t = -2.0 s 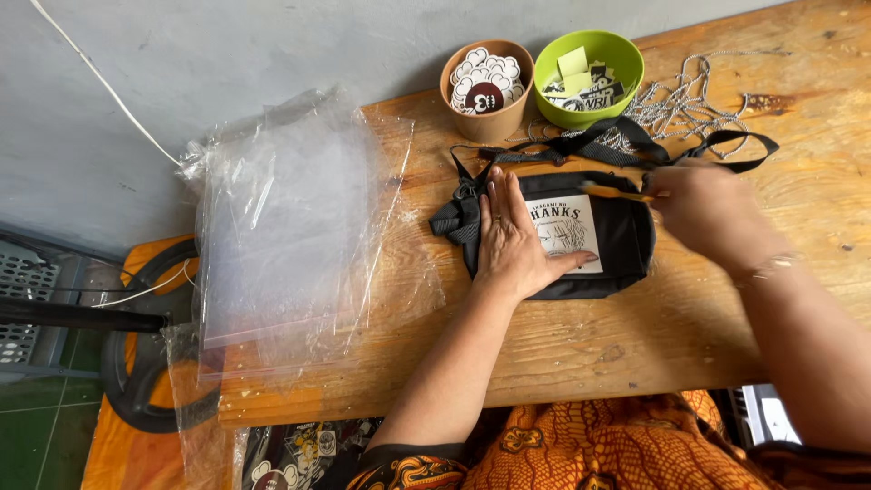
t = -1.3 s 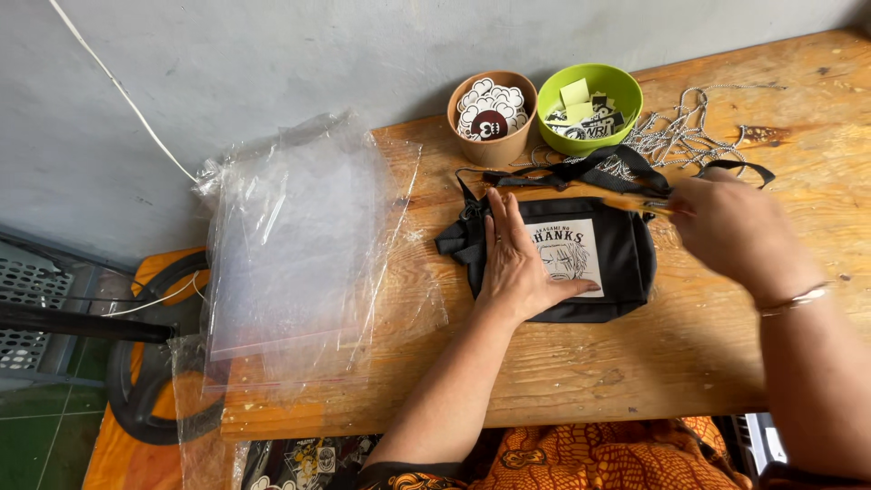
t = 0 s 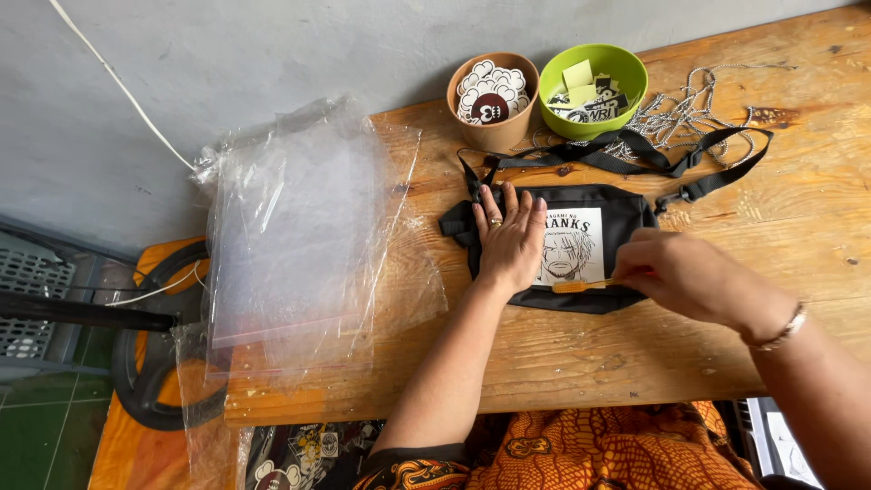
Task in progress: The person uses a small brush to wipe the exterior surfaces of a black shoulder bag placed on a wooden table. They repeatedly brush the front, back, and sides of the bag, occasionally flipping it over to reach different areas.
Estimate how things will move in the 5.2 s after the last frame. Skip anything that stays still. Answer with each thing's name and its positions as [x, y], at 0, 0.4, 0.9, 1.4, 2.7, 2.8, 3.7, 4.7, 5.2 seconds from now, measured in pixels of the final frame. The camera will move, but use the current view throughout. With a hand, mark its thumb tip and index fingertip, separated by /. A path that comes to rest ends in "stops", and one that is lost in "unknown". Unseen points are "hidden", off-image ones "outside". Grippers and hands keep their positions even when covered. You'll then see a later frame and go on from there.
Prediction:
orange toothbrush: [599, 284] [555, 255] [694, 252] [655, 257] [633, 165] [585, 195] [525, 189] [518, 251] [514, 220]
left hand: [540, 203]/[525, 189] [517, 190]/[524, 189] [560, 222]/[520, 190] [552, 233]/[542, 196] [572, 236]/[562, 208] [607, 265]/[591, 232] [602, 269]/[591, 225] stops
right hand: [624, 283]/[622, 284] [564, 250]/[559, 249] [733, 247]/[726, 241] [678, 253]/[673, 251] [666, 176]/[651, 167] [608, 200]/[596, 189] [547, 178]/[533, 177] [535, 227]/[524, 227] [546, 191]/[529, 193]

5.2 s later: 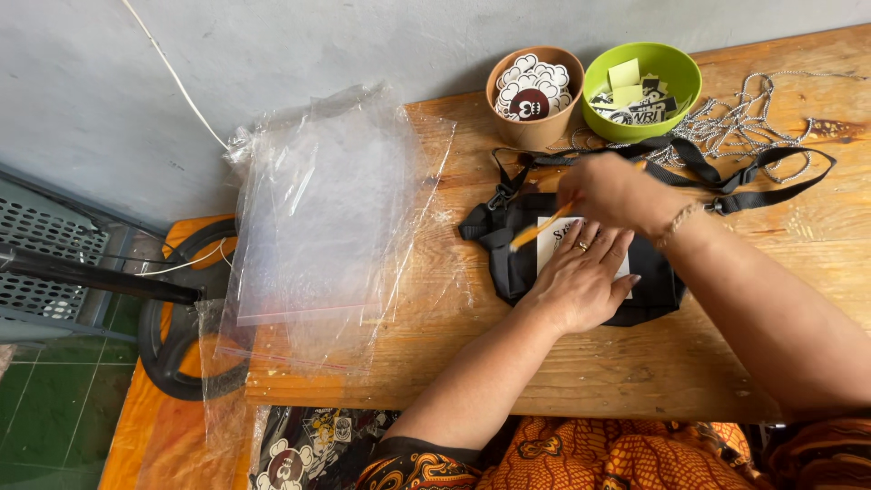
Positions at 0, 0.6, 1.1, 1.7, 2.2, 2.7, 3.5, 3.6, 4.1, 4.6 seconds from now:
black shoulder bag: [582, 259] [585, 256] [589, 250] [582, 248] [583, 246] [584, 243] [582, 243] [583, 244] [584, 242] [589, 240]
orange toothbrush: [546, 223] [579, 219] [656, 207] [647, 223] [685, 249] [577, 268] [605, 281] [663, 282] [672, 232] [611, 189]
left hand: [636, 280]/[629, 233] [575, 217]/[529, 181] [575, 208]/[543, 181] [580, 226]/[555, 189] [567, 223]/[557, 190] [562, 213]/[555, 189] [561, 214]/[554, 189] [563, 215]/[556, 189] [592, 240]/[557, 188] [589, 231]/[543, 171]
right hand: [582, 196]/[564, 197] [604, 227]/[601, 230] [681, 221]/[676, 211] [686, 233]/[670, 225] [731, 249]/[702, 244] [585, 262]/[578, 264] [624, 275]/[644, 279] [700, 278]/[697, 286] [694, 231]/[689, 230] [635, 191]/[632, 187]

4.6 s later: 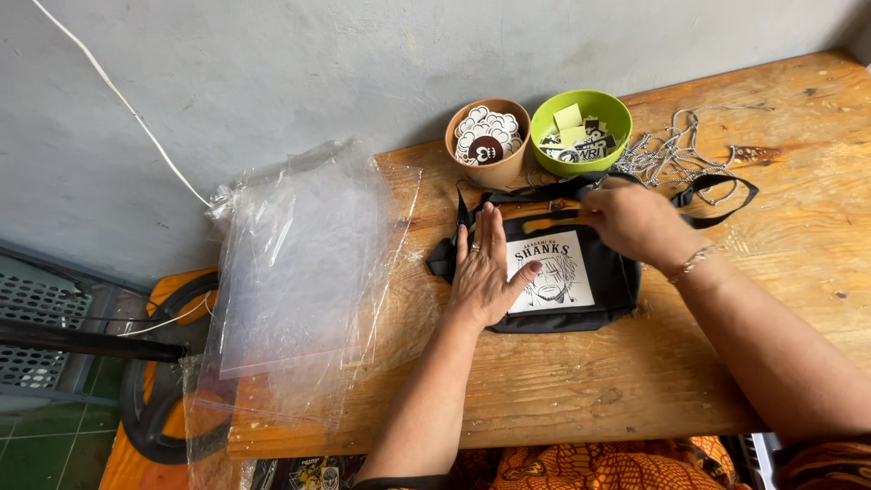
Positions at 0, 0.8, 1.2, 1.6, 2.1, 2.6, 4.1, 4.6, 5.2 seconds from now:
black shoulder bag: [544, 269] [546, 272] [547, 273] [544, 273] [539, 267] [540, 269] [556, 270] [516, 271] [575, 274]
orange toothbrush: [565, 220] [595, 219] [631, 220] [621, 235] [632, 262] [625, 276] [627, 186] [624, 190] [616, 187]
left hand: [542, 261]/[498, 209] [541, 261]/[499, 207] [540, 259]/[511, 219] [539, 260]/[511, 221] [509, 251]/[494, 209] [529, 258]/[510, 220] [574, 276]/[533, 210] [505, 243]/[498, 198] [505, 234]/[492, 229]
right hand: [586, 221]/[583, 217] [625, 229]/[622, 219] [660, 221]/[652, 222] [653, 228]/[643, 232] [654, 257]/[658, 258] [648, 268]/[651, 268] [606, 236]/[629, 235] [605, 222]/[587, 210] [610, 220]/[653, 220]

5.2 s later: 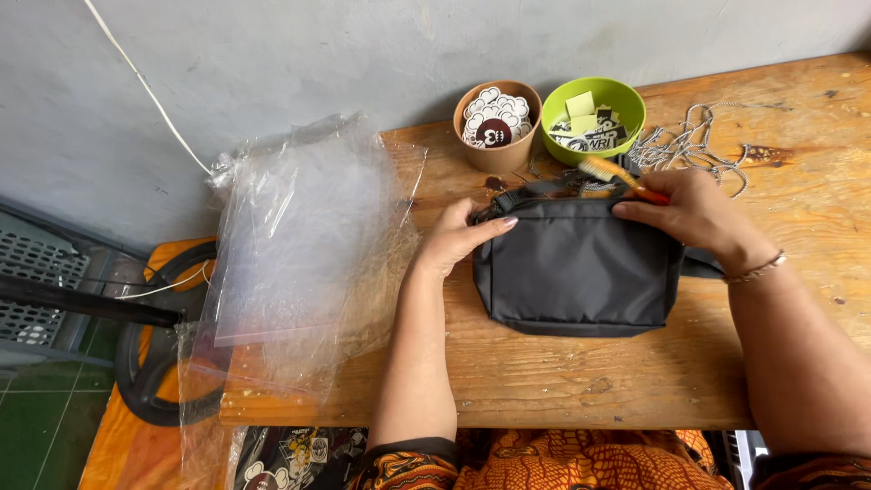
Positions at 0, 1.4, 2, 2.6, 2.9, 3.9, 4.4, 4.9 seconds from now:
black shoulder bag: [577, 265] [544, 269] [551, 275] [551, 269] [549, 263] [558, 264] [558, 266] [549, 256]
orange toothbrush: [626, 180] [605, 194] [554, 214] [633, 214] [565, 237] [567, 239] [622, 270] [647, 225]
left hand: [510, 220]/[497, 215] [590, 269]/[565, 221] [488, 225]/[487, 214] [517, 221]/[475, 199] [515, 220]/[470, 201] [542, 220]/[518, 185] [550, 224]/[541, 207] [539, 230]/[523, 198]
right hand: [617, 213]/[661, 216] [627, 200]/[619, 190] [584, 223]/[574, 213] [681, 218]/[656, 209] [611, 240]/[588, 238] [588, 238]/[571, 239] [657, 260]/[646, 265] [686, 218]/[673, 221]

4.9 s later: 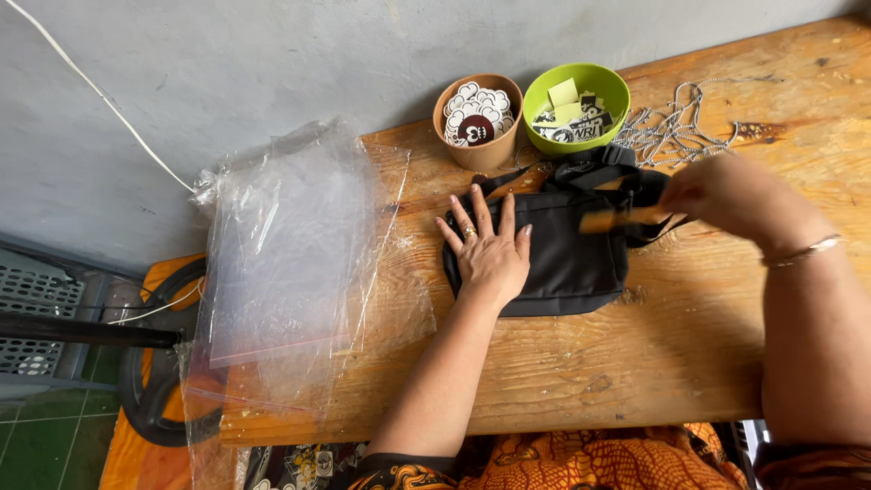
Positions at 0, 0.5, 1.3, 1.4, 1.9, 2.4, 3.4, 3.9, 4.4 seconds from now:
orange toothbrush: [637, 215] [652, 197] [637, 260] [633, 255] [663, 158] [492, 244] [495, 233] [554, 175] [526, 254]
left hand: [527, 228]/[508, 195] [563, 255]/[537, 213] [562, 257]/[543, 216] [562, 257]/[545, 216] [565, 257]/[546, 222] [602, 279]/[583, 253] [598, 282]/[588, 240] [456, 210]/[500, 196] [452, 211]/[450, 175]
right hand: [676, 206]/[663, 210] [692, 193]/[691, 193] [671, 245]/[671, 250] [675, 236]/[663, 242] [693, 166]/[699, 162] [534, 233]/[501, 233] [518, 227]/[514, 222] [590, 180]/[585, 176] [549, 249]/[543, 252]

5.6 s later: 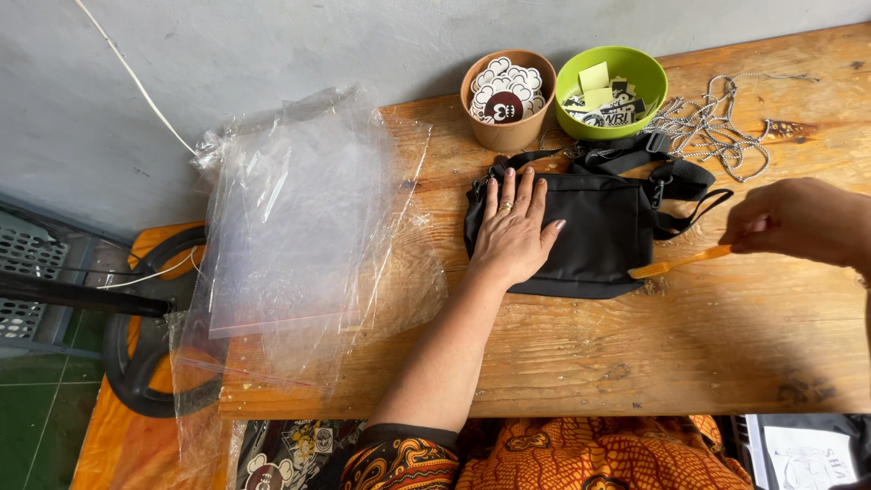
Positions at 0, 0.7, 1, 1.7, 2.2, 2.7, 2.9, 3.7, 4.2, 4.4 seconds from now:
orange toothbrush: [691, 259] [640, 264] [597, 267] [654, 258] [595, 258] [578, 260] [707, 217] [695, 167] [594, 205] [576, 199]
left hand: [562, 223]/[542, 180] [558, 219]/[543, 180] [556, 219]/[541, 180] [556, 218]/[541, 180] [552, 212]/[540, 179] [552, 206]/[538, 180] [558, 216]/[539, 179] [560, 220]/[539, 177] [584, 247]/[525, 168] [586, 254]/[522, 164]
right hand: [738, 247]/[730, 246] [671, 257]/[678, 260] [636, 261]/[638, 265] [693, 252]/[691, 254] [632, 252]/[639, 254] [609, 256]/[611, 258] [743, 219]/[738, 215] [730, 172]/[731, 163] [623, 205]/[619, 202] [607, 203]/[602, 195]

